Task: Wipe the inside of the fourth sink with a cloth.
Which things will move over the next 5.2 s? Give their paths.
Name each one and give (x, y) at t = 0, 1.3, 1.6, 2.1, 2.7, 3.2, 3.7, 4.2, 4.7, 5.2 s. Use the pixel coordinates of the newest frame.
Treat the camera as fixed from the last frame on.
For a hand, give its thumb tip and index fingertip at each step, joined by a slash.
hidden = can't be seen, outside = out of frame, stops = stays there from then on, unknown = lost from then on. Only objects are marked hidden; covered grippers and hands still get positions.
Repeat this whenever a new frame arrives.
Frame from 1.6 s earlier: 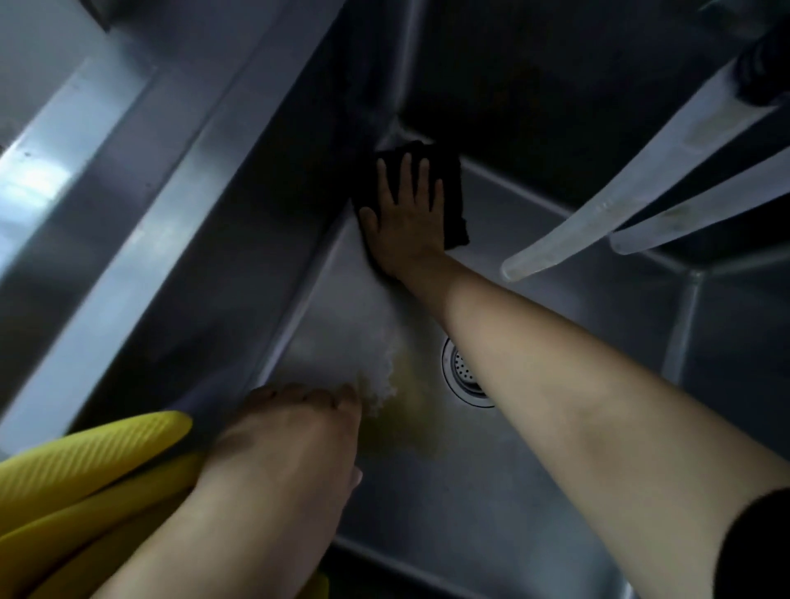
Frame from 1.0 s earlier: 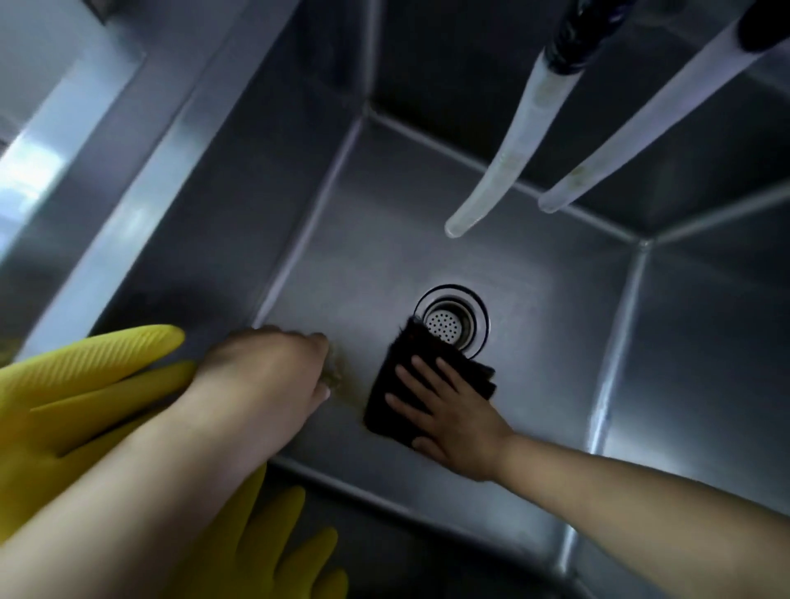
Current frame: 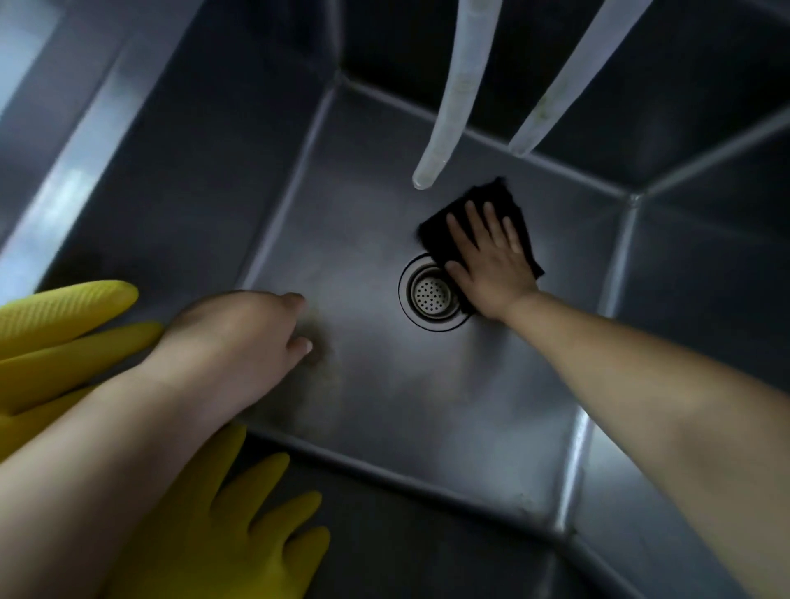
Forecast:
dark brown cloth: (481, 235) (320, 232) (339, 358) (336, 254) (259, 355) (405, 418) (311, 376) (400, 408) (387, 384) (369, 319)
left hand: (316, 327)/(305, 301) (187, 228)/(204, 171) (114, 252)/(136, 244) (121, 242)/(158, 245) (128, 247)/(157, 250) (119, 244)/(149, 249) (106, 243)/(133, 259) (115, 259)/(141, 265) (160, 277)/(142, 265) (202, 313)/(199, 302)
right hand: (451, 262)/(454, 216) (285, 263)/(281, 215) (324, 411)/(298, 372) (304, 286)/(300, 240) (240, 420)/(207, 382) (403, 476)/(365, 450) (299, 435)/(263, 406) (386, 466)/(354, 433) (365, 434)/(339, 398) (332, 357)/(319, 311)

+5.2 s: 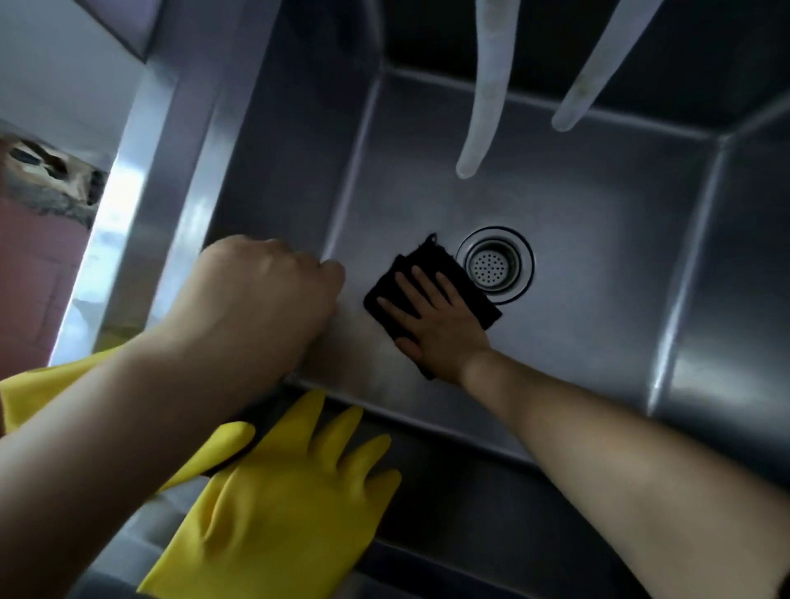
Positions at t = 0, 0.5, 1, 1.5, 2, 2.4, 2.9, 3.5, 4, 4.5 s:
dark brown cloth: (427, 299) (620, 285) (463, 366) (578, 373) (547, 200) (508, 249) (492, 257) (483, 264) stops
left hand: (290, 309)/(287, 302) (440, 332)/(434, 317) (414, 348)/(404, 335) (439, 344)/(435, 316) (449, 330)/(438, 306) (449, 332)/(438, 310) (461, 291)/(465, 266) (432, 299)/(476, 257) (426, 310)/(473, 264) (429, 294)/(475, 257)
right hand: (397, 334)/(382, 294) (568, 298)/(588, 255) (436, 413)/(416, 375) (544, 407)/(533, 359) (502, 212)/(520, 169) (508, 271)/(493, 245) (487, 269)/(502, 259) (483, 276)/(483, 253) (487, 277)/(479, 258) (487, 278)/(475, 258)

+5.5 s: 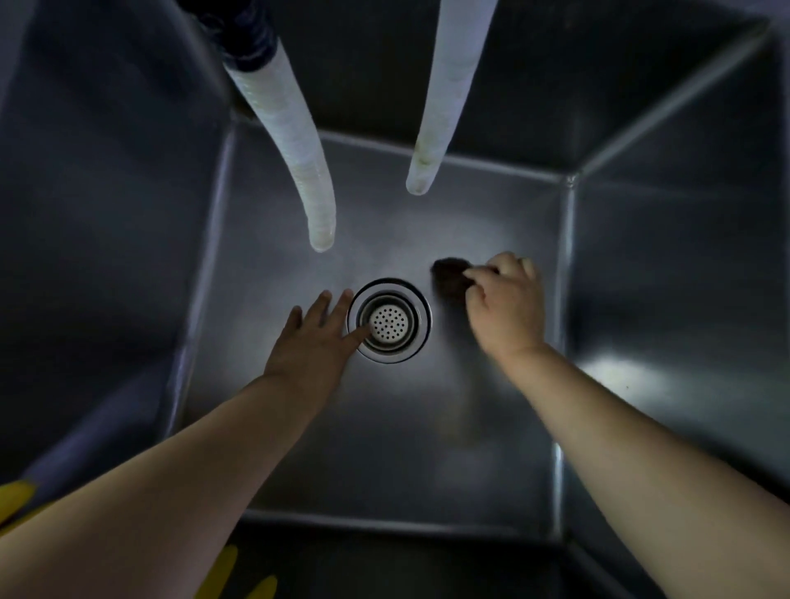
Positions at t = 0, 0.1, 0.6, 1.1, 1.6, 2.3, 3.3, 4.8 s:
dark brown cloth: (457, 279) (470, 262) (415, 428) (496, 201) (532, 335) (449, 478) (499, 466) (461, 236)
left hand: (320, 360)/(371, 309) (314, 363)/(369, 302) (323, 349)/(354, 290) (315, 364)/(353, 293) (323, 351)/(355, 294) (327, 355)/(354, 296) (325, 355)/(355, 296) (307, 403)/(295, 305)
right hand: (478, 283)/(469, 272) (470, 273)/(462, 248) (411, 479)/(394, 421) (505, 218)/(503, 185) (495, 366)/(503, 316) (458, 532)/(400, 502) (457, 422)/(499, 464) (416, 254)/(429, 212)

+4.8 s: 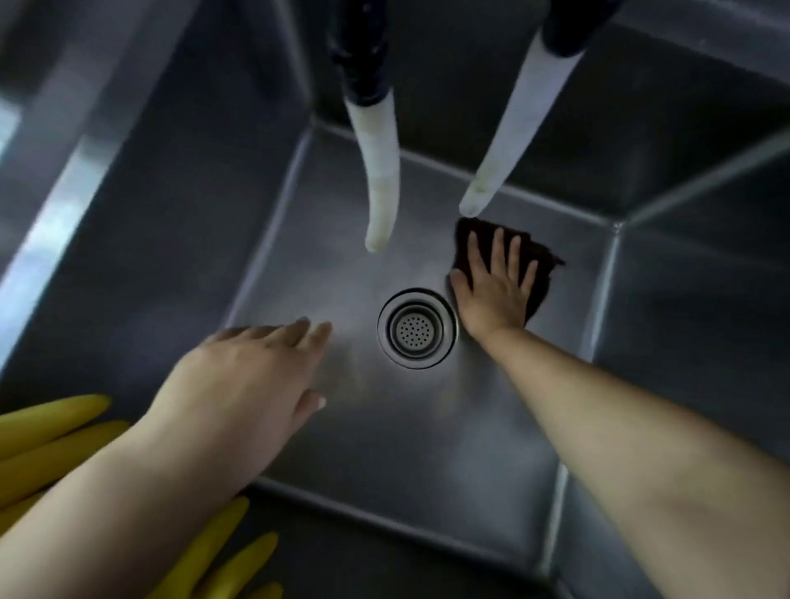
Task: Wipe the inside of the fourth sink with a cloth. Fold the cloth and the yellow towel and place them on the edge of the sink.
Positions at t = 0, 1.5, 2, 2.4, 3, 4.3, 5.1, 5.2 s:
dark brown cloth: (500, 262) (346, 226) (442, 198) (537, 357) (333, 340) (473, 521) hidden hidden
left hand: (337, 384)/(343, 296) (293, 344)/(285, 287) (298, 350)/(290, 302) (279, 345)/(268, 323) (258, 342)/(251, 307) (221, 379)/(234, 367) unknown
right hand: (454, 271)/(473, 235) (312, 259)/(311, 213) (411, 221)/(424, 179) (489, 367)/(520, 329) (290, 380)/(296, 329) (463, 517)/(468, 465) unknown

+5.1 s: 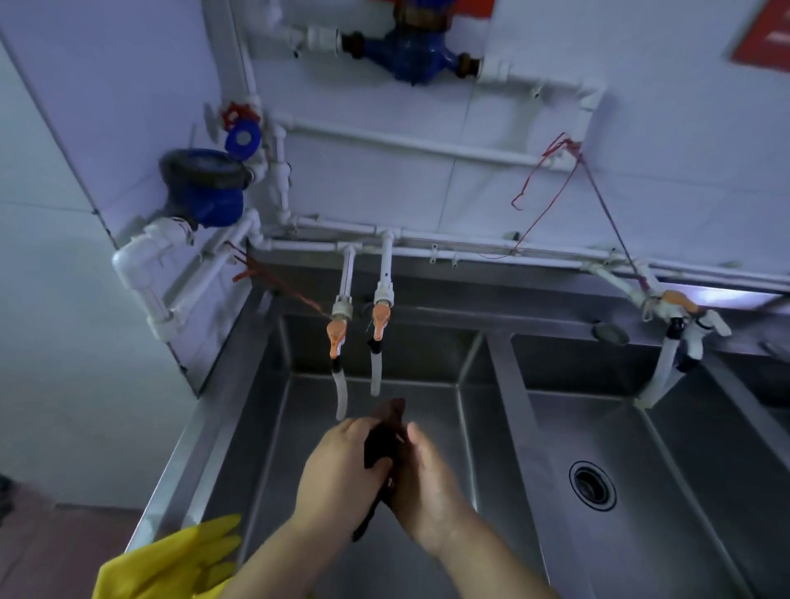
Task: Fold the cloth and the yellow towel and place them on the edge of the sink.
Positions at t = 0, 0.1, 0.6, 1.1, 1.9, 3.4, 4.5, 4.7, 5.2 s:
dark brown cloth: (384, 455) (376, 461) (429, 465) (744, 549) outside outside outside outside outside
left hand: (386, 452)/(392, 425) (370, 450)/(378, 433) (441, 454)/(433, 446) (708, 525)/(721, 508) outside outside outside outside outside
right hand: (406, 426)/(365, 427) (391, 441)/(378, 426) (451, 461)/(441, 455) (789, 554)/outside outside outside outside outside outside

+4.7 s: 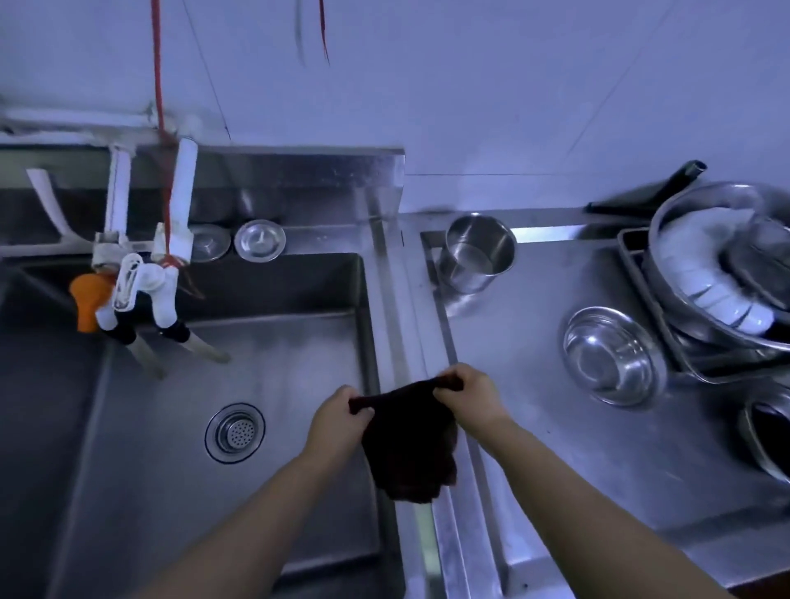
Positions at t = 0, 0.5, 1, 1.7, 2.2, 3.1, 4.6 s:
dark brown cloth: (410, 440) (405, 404) (387, 410) stops
white soap bottle with pink pump: outside outside outside outside outside (284, 277) outside
left hand: (367, 409)/(365, 410) (364, 382)/(354, 370) (221, 459)/(224, 443) outside outside (41, 454)/(64, 426) outside
right hand: (438, 393)/(435, 386) (434, 363)/(436, 346) (316, 403)/(299, 395) outside outside (287, 247)/(305, 243) outside

